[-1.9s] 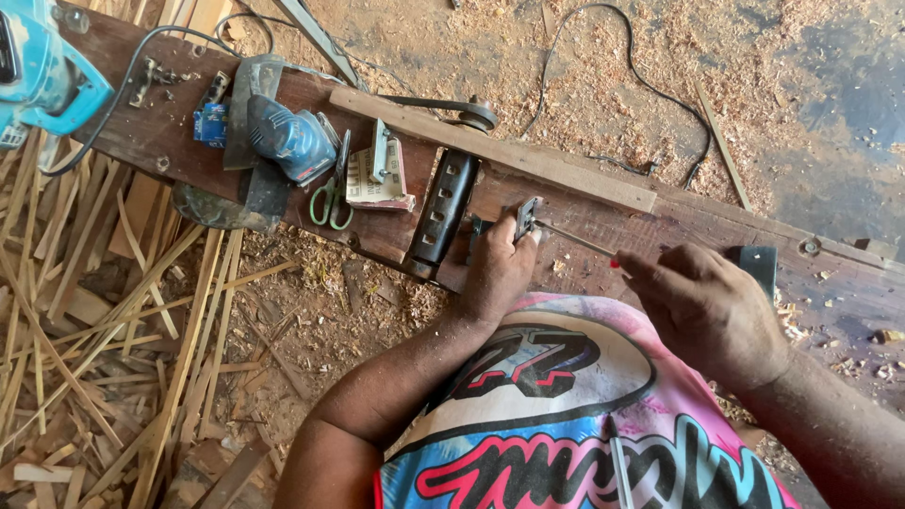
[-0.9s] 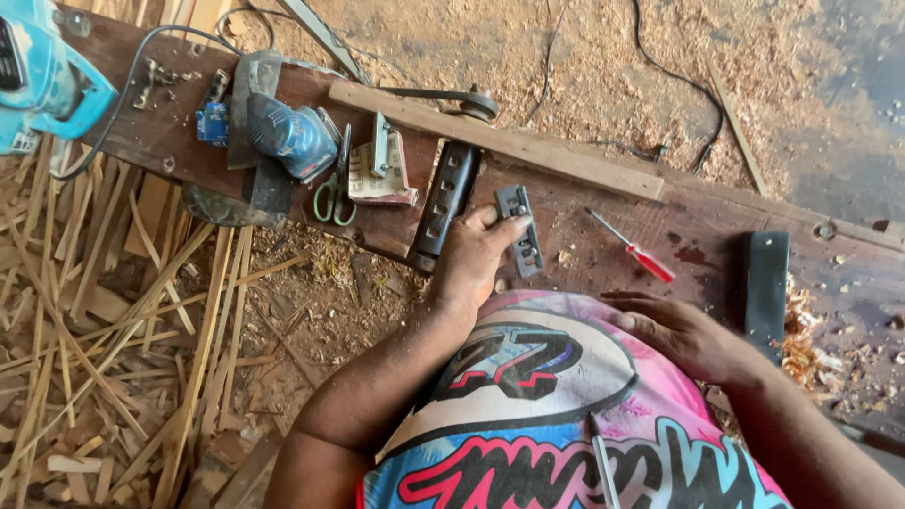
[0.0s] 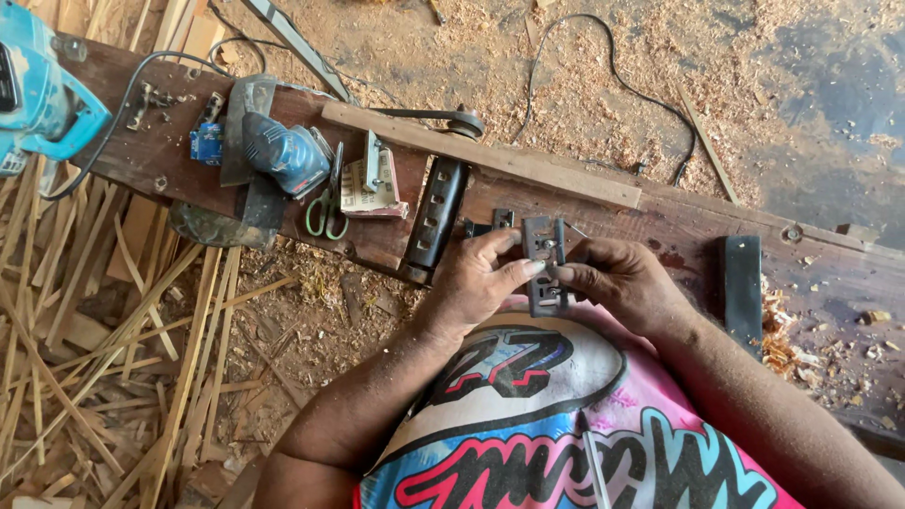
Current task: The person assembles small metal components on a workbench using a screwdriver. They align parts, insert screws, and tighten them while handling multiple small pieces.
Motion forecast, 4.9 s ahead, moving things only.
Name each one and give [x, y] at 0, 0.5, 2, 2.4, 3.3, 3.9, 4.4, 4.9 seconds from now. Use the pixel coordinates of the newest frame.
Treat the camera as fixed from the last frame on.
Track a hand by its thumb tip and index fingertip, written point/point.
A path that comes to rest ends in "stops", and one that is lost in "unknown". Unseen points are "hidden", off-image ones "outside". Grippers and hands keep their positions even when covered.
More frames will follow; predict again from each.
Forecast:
slotted metal planer blade assembly: [544, 264] [537, 266] [550, 300] [550, 286] [578, 392] [573, 415] [566, 414] [565, 421]
left hand: [539, 264]/[548, 243] [528, 269]/[534, 240] [551, 342]/[548, 327] [545, 336]/[550, 321] [569, 444]/[578, 425] [557, 481]/[551, 454] [556, 473]/[548, 454] [538, 465]/[551, 453]
right hand: [561, 275]/[560, 283] [611, 338]/[579, 315] [614, 358]/[600, 326] [640, 376]/[651, 358] [660, 344]/[627, 293] [581, 344]/[558, 324] [607, 336]/[597, 315] [580, 359]/[551, 329]

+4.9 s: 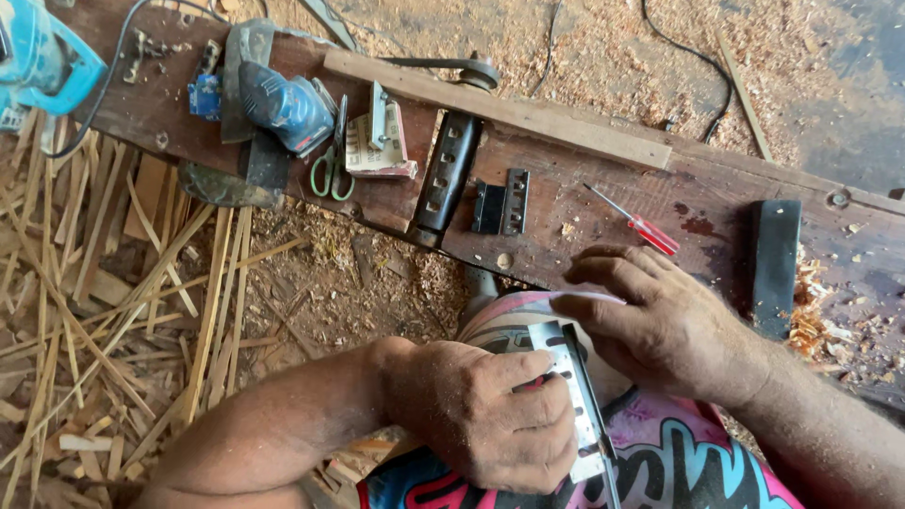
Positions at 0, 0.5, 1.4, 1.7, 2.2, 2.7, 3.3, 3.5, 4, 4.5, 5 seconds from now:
slotted metal planer blade assembly: [573, 399] [594, 289] [613, 231] [568, 221] [564, 222] [551, 232] [557, 247] [560, 242] [567, 237] [506, 222] [497, 230]
black blade-setting gauge: [489, 208] [489, 208] [494, 207] [524, 209] [526, 220] [515, 218] [525, 227] [529, 227] [533, 220] [487, 206] [476, 212]
left hand: [542, 442]/[556, 431] [550, 274]/[550, 270] [499, 219]/[481, 200] [535, 239]/[529, 201] [555, 246]/[538, 201] [545, 239]/[543, 209] [545, 254]/[553, 206] [546, 246]/[561, 205] [570, 225]/[570, 195] [494, 211]/[520, 177] [475, 226]/[505, 170]
right hand: [592, 333]/[562, 301] [609, 299]/[599, 287] [621, 231]/[609, 230] [577, 223]/[565, 222] [574, 225]/[564, 211] [575, 258]/[583, 177] [574, 327]/[582, 174] [581, 327]/[586, 168] [577, 321]/[589, 160] [550, 322]/[572, 200] [538, 320]/[531, 294]

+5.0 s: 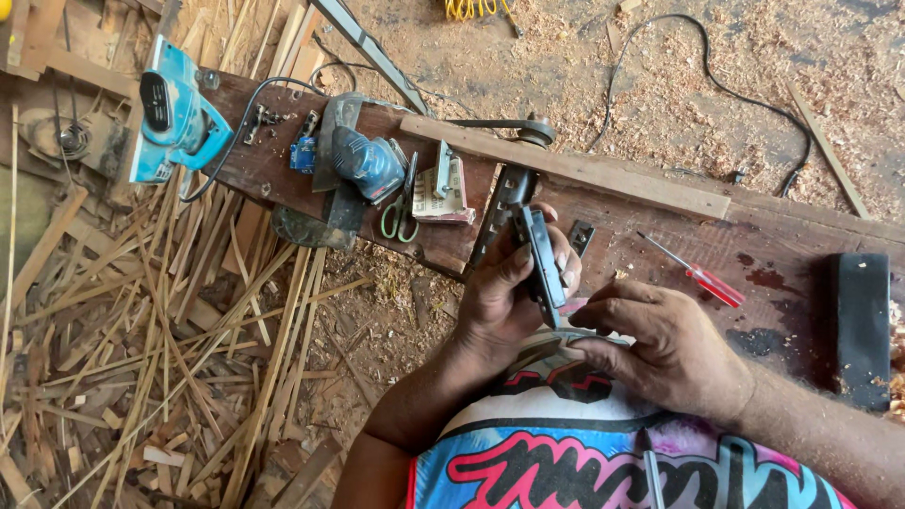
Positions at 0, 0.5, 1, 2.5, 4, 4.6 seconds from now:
slotted metal planer blade assembly: [544, 266] [549, 263] [550, 264] [568, 237] stops
black blade-setting gauge: [525, 247] [521, 242] [518, 238] [538, 227] [541, 223] [539, 238]
left hand: [523, 260]/[553, 213] [527, 261]/[537, 207] [528, 259]/[537, 208] [559, 223]/[558, 204] [566, 226]/[573, 209] [568, 251]/[567, 208]
right hand: [583, 354]/[577, 328] [572, 332]/[573, 314] [570, 335]/[577, 319] [595, 276]/[593, 225] [574, 290]/[582, 217] [590, 304]/[586, 233]

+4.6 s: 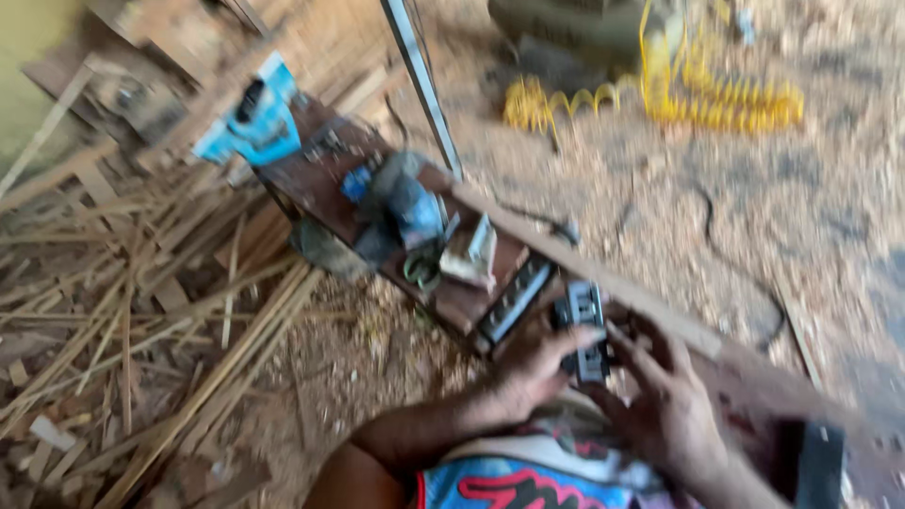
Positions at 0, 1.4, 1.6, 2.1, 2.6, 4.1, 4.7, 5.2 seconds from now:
slotted metal planer blade assembly: [587, 331] [588, 333] [588, 335] [587, 336] [589, 338] [580, 321] stops
left hand: [587, 338]/[592, 303] [577, 349]/[583, 291] [574, 350]/[580, 296] [574, 349]/[578, 287] [578, 351]/[582, 283] [574, 342]/[562, 273] [577, 327]/[546, 249] [585, 317]/[580, 268]
right hand: [593, 392]/[607, 328] [594, 397]/[611, 329] [596, 397]/[610, 331] [595, 400]/[606, 330] [596, 404]/[611, 330] [597, 353]/[582, 340] [597, 350]/[587, 338] [593, 356]/[584, 336]

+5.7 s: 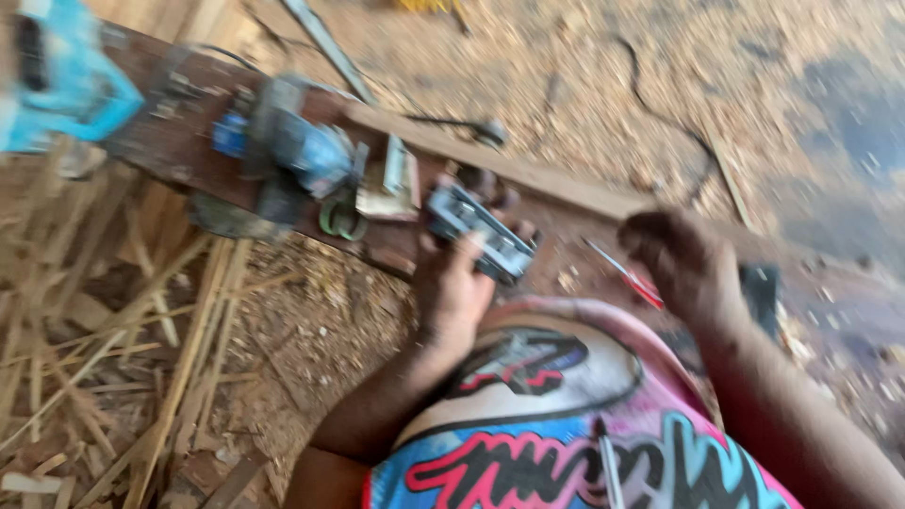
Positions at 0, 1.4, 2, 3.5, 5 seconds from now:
red-handled screwdriver: [626, 274] [624, 277] [621, 280] [603, 295] [632, 288]
slotted metal planer blade assembly: [484, 229] [440, 237] [419, 271] [445, 303] [486, 257]
black blade-setting gauge: [448, 230] [429, 262] [399, 274] [416, 294] [457, 253]
left hand: [479, 233]/[445, 179] [431, 242]/[421, 185] [398, 279]/[408, 184] [424, 317]/[437, 206] [477, 270]/[462, 186]
right hand: [632, 240]/[629, 225] [634, 306]/[654, 308] [632, 305]/[651, 301] [489, 381]/[471, 364] [663, 309]/[679, 295]

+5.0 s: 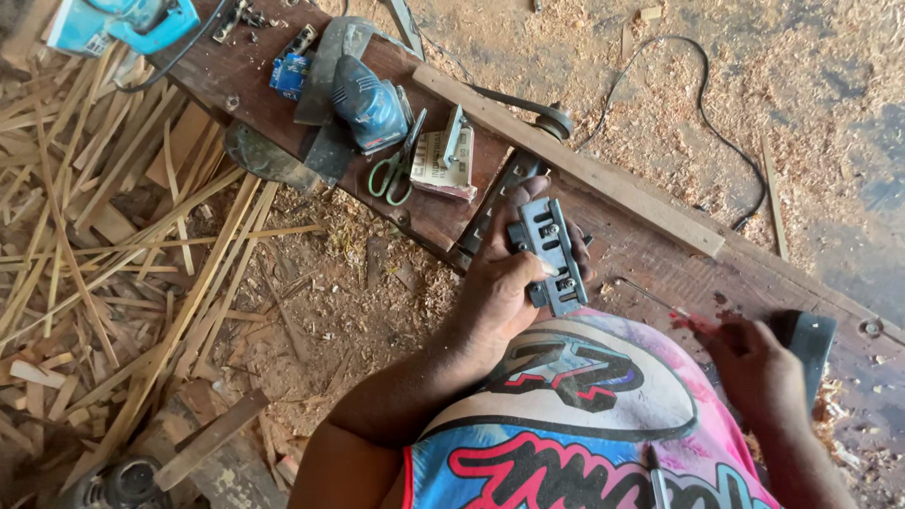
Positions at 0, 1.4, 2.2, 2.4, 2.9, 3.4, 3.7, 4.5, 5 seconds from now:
red-handled screwdriver: [676, 311] [717, 274] [705, 291] [686, 297] [688, 304] [678, 309] [710, 314] [697, 325] [687, 334]
slotted metal planer blade assembly: [553, 256] [573, 271] [583, 271] [582, 273] [582, 275] [582, 273] [579, 265] [572, 250] [583, 240]
black blade-setting gauge: [523, 246] [547, 257] [558, 261] [558, 263] [559, 266] [557, 264] [560, 264] [553, 239] [563, 241]
left hand: [543, 268]/[541, 176] [562, 284]/[560, 198] [576, 281]/[574, 205] [572, 282]/[575, 209] [574, 288]/[575, 211] [574, 289]/[575, 214] [572, 288]/[575, 213] [569, 262]/[568, 192] [577, 260]/[577, 189]
right hand: [703, 337]/[722, 326] [829, 306]/[846, 296] [743, 344]/[786, 290] [715, 333]/[767, 308] [725, 354]/[739, 313] [716, 351]/[721, 308] [757, 368]/[737, 311] [711, 350]/[713, 313] [702, 374]/[706, 336]

